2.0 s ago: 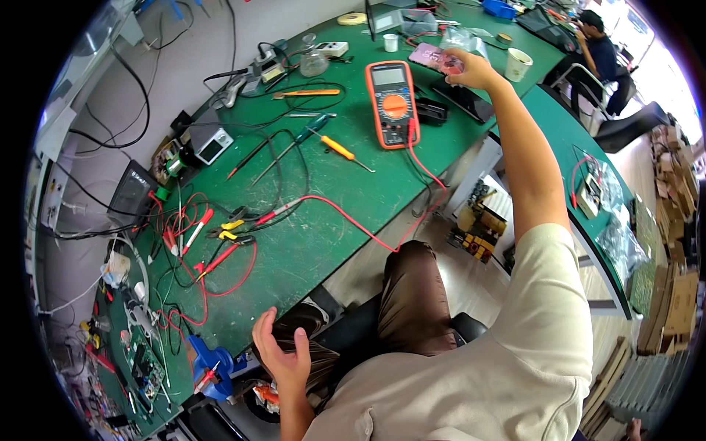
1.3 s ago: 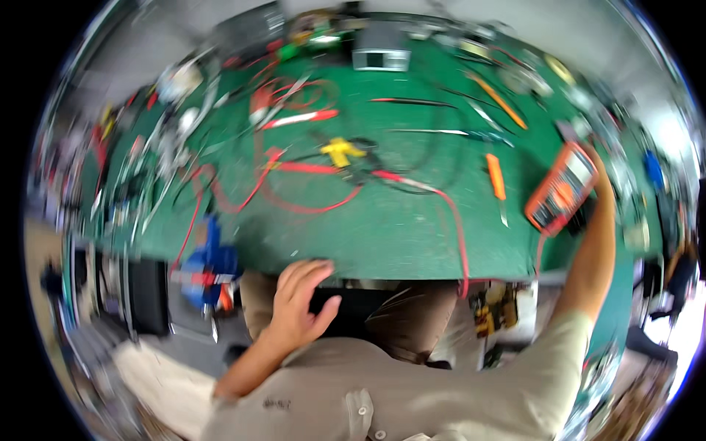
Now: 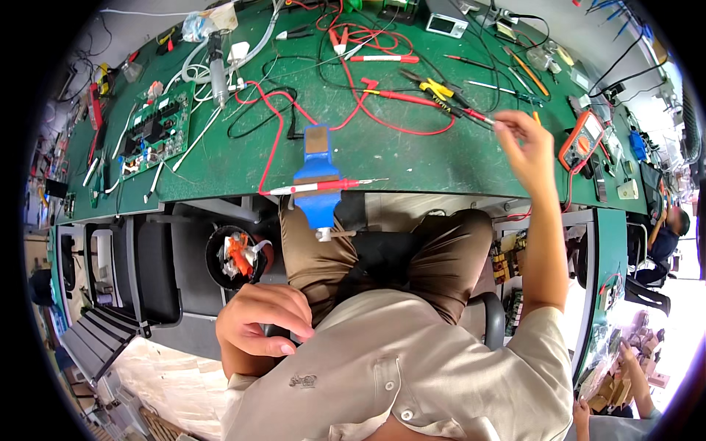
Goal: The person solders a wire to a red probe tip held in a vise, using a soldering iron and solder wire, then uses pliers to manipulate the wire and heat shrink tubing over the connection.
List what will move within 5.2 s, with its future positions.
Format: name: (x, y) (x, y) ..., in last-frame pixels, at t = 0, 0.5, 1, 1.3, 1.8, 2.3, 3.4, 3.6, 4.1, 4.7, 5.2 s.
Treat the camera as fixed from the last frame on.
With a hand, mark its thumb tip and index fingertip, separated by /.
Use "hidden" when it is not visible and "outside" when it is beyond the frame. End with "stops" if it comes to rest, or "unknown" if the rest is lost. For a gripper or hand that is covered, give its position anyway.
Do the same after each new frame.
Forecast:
soldering iron with black handle: hidden outside outside outside outside outside (547, 104) (549, 109) (530, 169) (512, 190) (462, 226)
thin silver solder wire: hidden (286, 80) (286, 80) (286, 80) (286, 80) (286, 80) (286, 80) (291, 102) (313, 188) (327, 204) (335, 205)
left hand: (298, 352)/(310, 332) (277, 338)/(287, 319) (202, 195)/(207, 193) (214, 187)/(218, 184) (231, 182)/(231, 179) (225, 182)/(227, 174) (204, 134)/(220, 123) (257, 154)/(259, 145) (306, 199)/(301, 198) (312, 207)/(315, 204) (311, 208)/(319, 200)
right hand: (495, 122)/(494, 115) (435, 69)/(440, 63) outside outside outside (518, 8)/(523, 7) (585, 158)/(578, 152) (588, 168)/(576, 155) (581, 198)/(567, 190) (549, 228)/(533, 187) (471, 247)/(490, 221)

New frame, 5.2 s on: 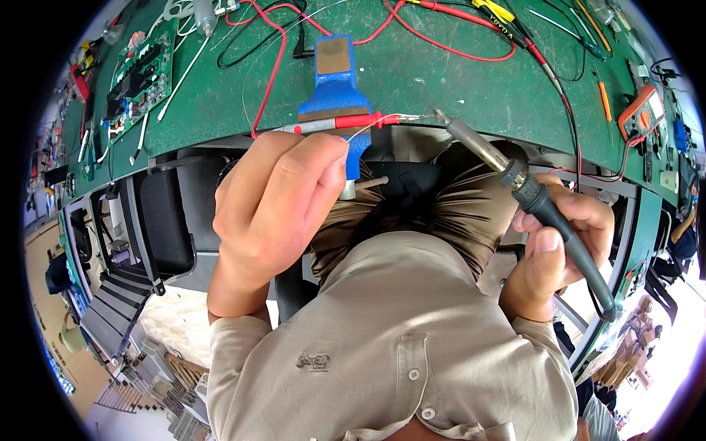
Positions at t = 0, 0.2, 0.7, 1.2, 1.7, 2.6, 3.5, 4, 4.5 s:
soldering iron with black handle: (525, 189) (518, 190) (511, 189) stops
right hand: (545, 232)/(570, 198) (531, 231)/(559, 202) (526, 227)/(552, 201) (526, 225)/(552, 201) (525, 227)/(552, 200) (527, 229)/(553, 201) (528, 232)/(554, 205) (524, 234)/(553, 205) (521, 234)/(551, 206)

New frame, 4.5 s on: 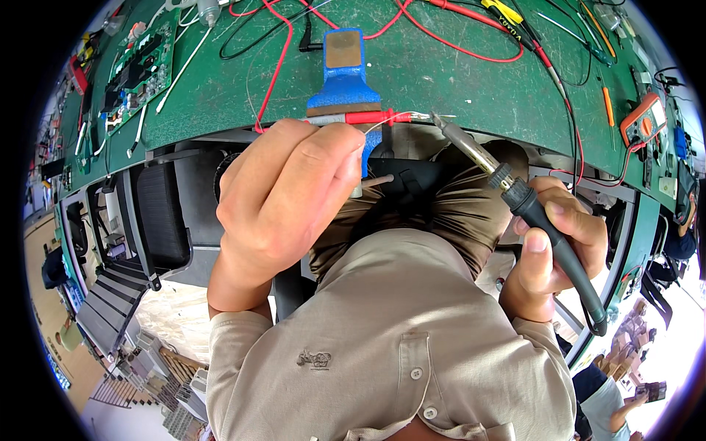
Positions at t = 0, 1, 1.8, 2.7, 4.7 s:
soldering iron with black handle: (517, 195) (517, 195) (509, 206) (502, 210) (499, 214)
right hand: (528, 237)/(558, 210) (525, 238)/(558, 210) (508, 244)/(544, 225) (497, 248)/(535, 239) (500, 256)/(536, 244)

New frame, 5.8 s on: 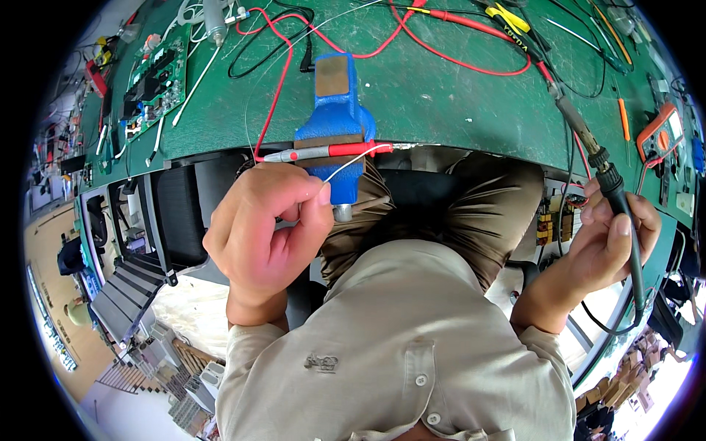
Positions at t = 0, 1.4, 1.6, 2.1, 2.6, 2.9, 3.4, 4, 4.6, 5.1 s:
soldering iron with black handle: (608, 176) (607, 132) (608, 128) (602, 123) (600, 141) (603, 152) (596, 164) (612, 112) (575, 87) (529, 83)
thin silver solder wire: (336, 172) (337, 188) (342, 190) (346, 189) (349, 175) (354, 169) (352, 172) (358, 164) (361, 153) (369, 152)
left hand: (314, 181)/(311, 182) (309, 193)/(302, 180) (317, 196)/(309, 179) (321, 202)/(313, 176) (321, 186)/(321, 163) (319, 183)/(328, 163) (324, 187)/(324, 169) (326, 182)/(333, 168) (326, 184)/(339, 162) (330, 174)/(348, 159)
right hand: (627, 226)/(635, 198) (630, 172)/(625, 127) (633, 163)/(624, 120) (630, 159)/(619, 116) (635, 182)/(622, 132) (637, 193)/(628, 144) (630, 227)/(633, 164) (652, 147)/(619, 90) (634, 74)/(586, 55) (582, 55)/(537, 48)

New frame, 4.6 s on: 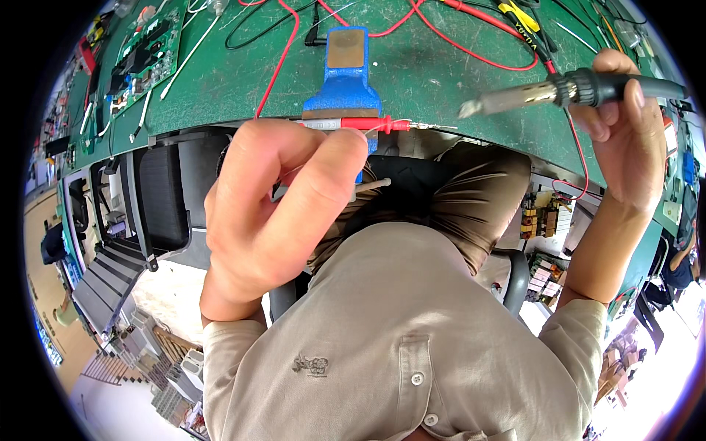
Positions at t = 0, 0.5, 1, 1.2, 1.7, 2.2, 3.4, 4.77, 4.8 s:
soldering iron with black handle: (582, 88) (540, 79) (524, 63) (520, 62) (512, 50) (503, 44) (502, 41) (507, 45) (507, 45)
thin silver solder wire: (372, 130) (381, 129) (385, 127) (385, 129) (388, 127) (387, 129) (396, 130) (389, 119) (389, 120)
left hand: (329, 162)/(351, 137) (335, 151)/(360, 134) (336, 150)/(360, 133) (339, 151)/(359, 135) (343, 150)/(363, 131) (338, 150)/(364, 128) (347, 147)/(372, 132) (359, 131)/(368, 117) (359, 130)/(368, 116)
right hand: (641, 86)/(596, 61) (596, 61)/(551, 48) (572, 33)/(535, 34) (571, 28)/(538, 35) (558, 7)/(530, 19) outside/(517, 3) outside/(516, 2) (557, 5)/(525, 10) (555, 3)/(524, 10)

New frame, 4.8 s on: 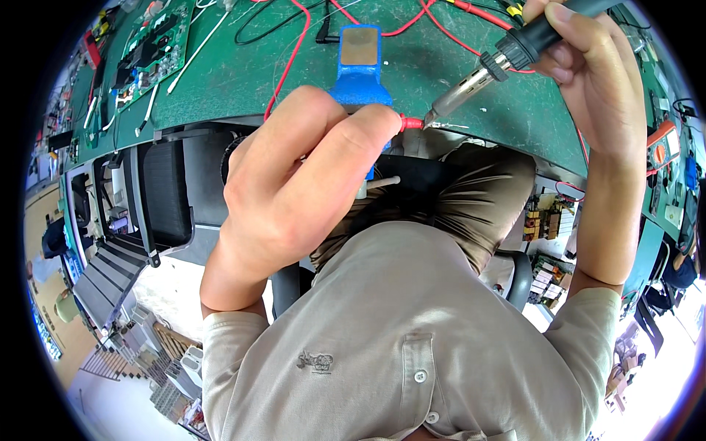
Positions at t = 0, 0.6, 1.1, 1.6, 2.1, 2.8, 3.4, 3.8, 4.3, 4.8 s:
soldering iron with black handle: (518, 47) (518, 48) (518, 49) (517, 49) (518, 49) (520, 52) (539, 48) (566, 38) (600, 85) (603, 105)
thin silver solder wire: (403, 117) (408, 124) (411, 136) (414, 135) (416, 138) (417, 138) (412, 135) (410, 138) (391, 159) (377, 172)
left hand: (372, 127)/(383, 113) (369, 131)/(387, 122) (376, 154)/(386, 137) (374, 156)/(390, 134) (372, 151)/(393, 138) (373, 149)/(395, 139) (376, 153)/(390, 136) (374, 144)/(385, 136) (368, 162)/(364, 158) (369, 180)/(349, 165)

